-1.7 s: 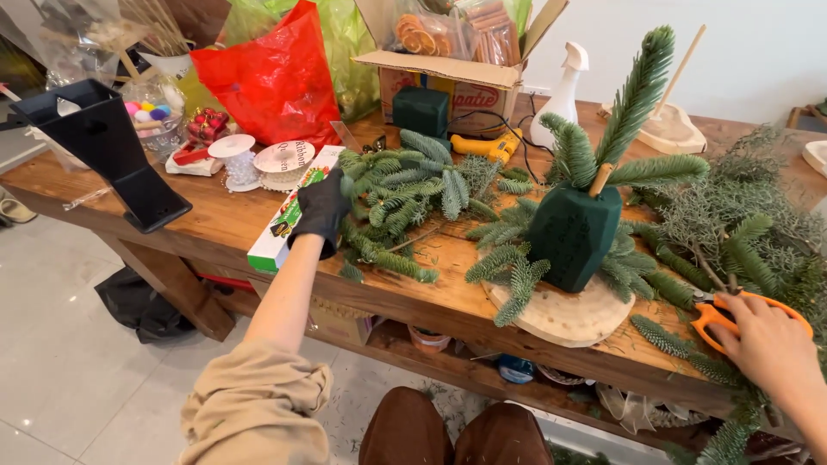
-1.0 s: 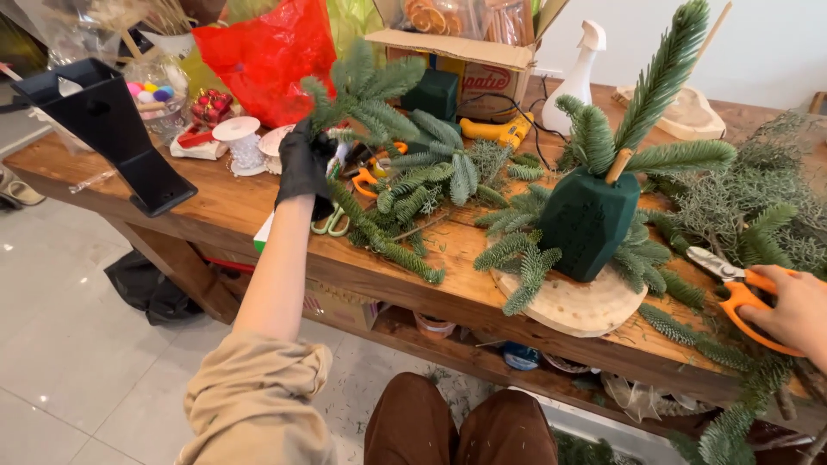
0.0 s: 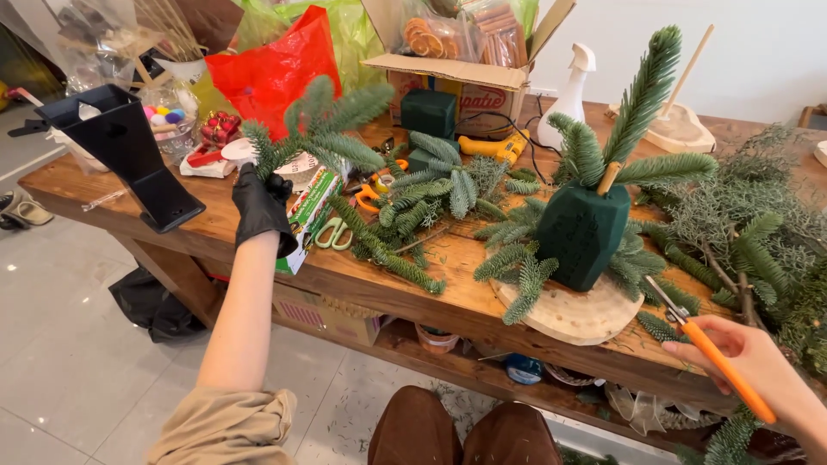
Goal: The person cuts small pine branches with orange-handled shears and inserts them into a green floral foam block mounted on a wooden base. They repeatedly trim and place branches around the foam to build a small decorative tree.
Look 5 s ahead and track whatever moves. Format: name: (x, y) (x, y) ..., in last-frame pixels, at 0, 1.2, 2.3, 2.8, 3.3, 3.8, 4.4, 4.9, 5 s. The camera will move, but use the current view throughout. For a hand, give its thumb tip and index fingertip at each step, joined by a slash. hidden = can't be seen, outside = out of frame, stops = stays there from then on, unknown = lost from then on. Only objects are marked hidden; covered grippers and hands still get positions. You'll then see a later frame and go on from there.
orange-handled shears: (704, 346) (702, 366) (697, 368) (593, 443) outside outside outside outside outside
large bushy fir branch: (319, 127) (316, 173) stops
small three-pronged fir sprig: hidden hidden (404, 109) (518, 287) (581, 359) (589, 411) (600, 400) (594, 386) (606, 390)
left hand: (248, 162)/(255, 169) (381, 187)/(374, 167) (402, 134)/(402, 126) (531, 302)/(533, 287) (558, 377)/(595, 370) (593, 429)/(559, 407) (560, 391)/(597, 413) (556, 381)/(595, 397) (563, 383)/(605, 405)
right hand: (660, 340)/(672, 338) (666, 359)/(682, 367) (661, 360)/(674, 369) (603, 420)/(572, 403) (663, 455)/(645, 461) outside outside outside outside

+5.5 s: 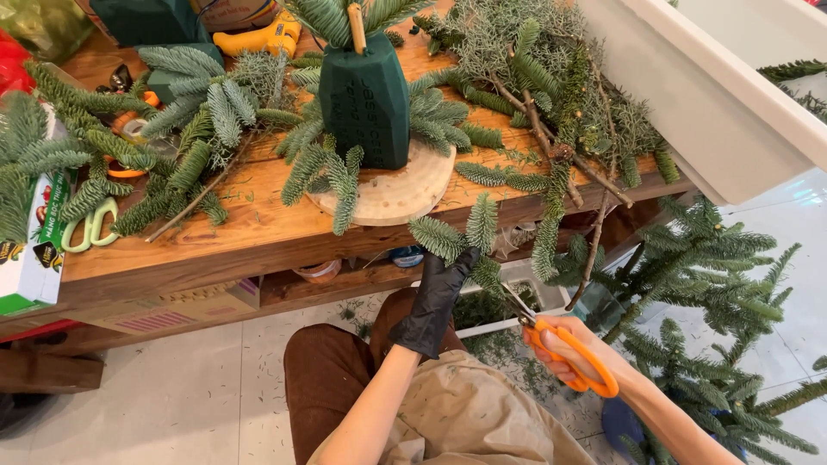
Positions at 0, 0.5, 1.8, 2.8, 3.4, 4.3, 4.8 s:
orange-handled shears: (556, 344) (556, 342) (548, 333) (542, 334) (550, 337) (568, 90) (559, 101)
small three-pronged fir sprig: (467, 242) (453, 236) (461, 245) (448, 253) (443, 254) (372, 195) (401, 188)
left hand: (429, 252)/(463, 248) (423, 248)/(455, 249) (433, 264)/(464, 260) (464, 259)/(425, 271) (459, 260)/(421, 270) (385, 210)/(389, 195) (413, 249)/(404, 235)
right hand: (537, 326)/(532, 350) (544, 339)/(534, 346) (523, 334)/(535, 340) (522, 326)/(527, 345) (531, 315)/(528, 340) (513, 107)/(529, 89) (384, 152)/(407, 144)

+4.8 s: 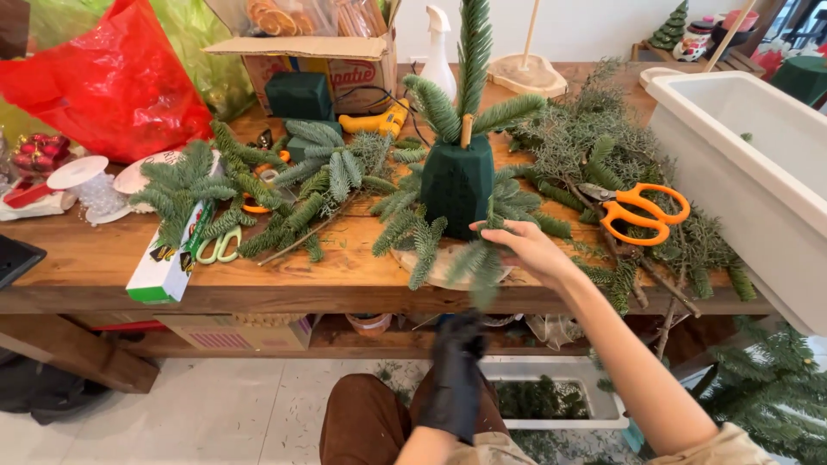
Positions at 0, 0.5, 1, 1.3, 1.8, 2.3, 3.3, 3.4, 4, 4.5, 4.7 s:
small three-pronged fir sprig: (481, 258) (485, 271) (473, 262) (470, 251) (459, 219) (455, 232) (448, 248) (434, 261) stops
left hand: (479, 315)/(471, 301) (387, 222)/(378, 207) (433, 124)/(455, 134) (445, 130)/(467, 128) (465, 149)/(465, 126) (488, 160)/(463, 124) (479, 158)/(447, 119) (467, 164)/(430, 123) (388, 304)/(392, 295) (370, 305)/(369, 307) (399, 317)/(396, 296)
right hand: (474, 227)/(490, 223) (479, 243)/(480, 251) (476, 243)/(471, 260) (475, 239)/(469, 255) (459, 224)/(465, 234) (473, 237)/(474, 252) (467, 234)/(475, 241) (470, 234)/(480, 240) (492, 273)/(487, 285) (469, 288)/(457, 304) (486, 274)/(475, 296)

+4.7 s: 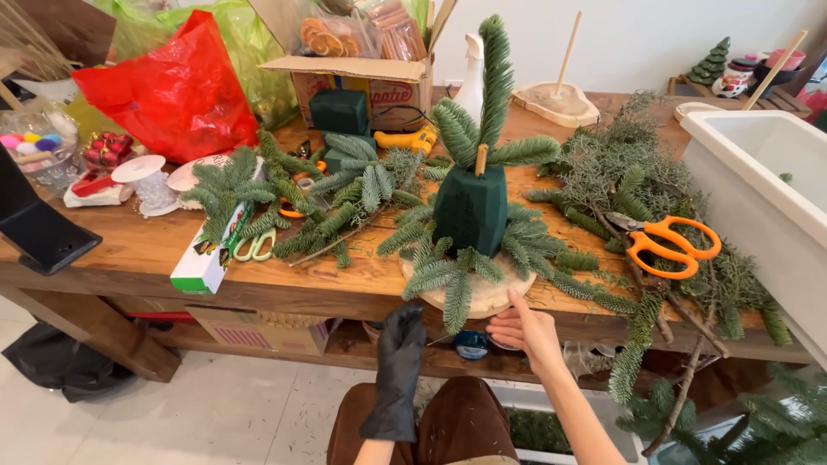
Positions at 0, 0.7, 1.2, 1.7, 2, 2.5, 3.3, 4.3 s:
orange-handled shears: (663, 243) (663, 243) (653, 238) (660, 223) (687, 221) (526, 321) (535, 359) (673, 383)
large bushy fir branch: (227, 189) (227, 189) (227, 189) (229, 186) (201, 154) (328, 189) (317, 185) (302, 211)
small three-pronged fir sprig: (454, 276) (433, 245) stops
left hand: (419, 329)/(418, 308) (412, 239)/(411, 240) (276, 212)/(280, 204) (225, 219)/(202, 218) (193, 204)/(167, 205) (270, 252)/(249, 222) (283, 251)/(244, 236) (402, 236)/(375, 209)
right hand: (507, 293)/(495, 314) (459, 288)/(441, 306) (659, 259)/(675, 230) (644, 240)/(650, 213) (669, 236)/(660, 250) (505, 318)/(497, 314) (510, 349)/(508, 351) (652, 357)/(645, 369)

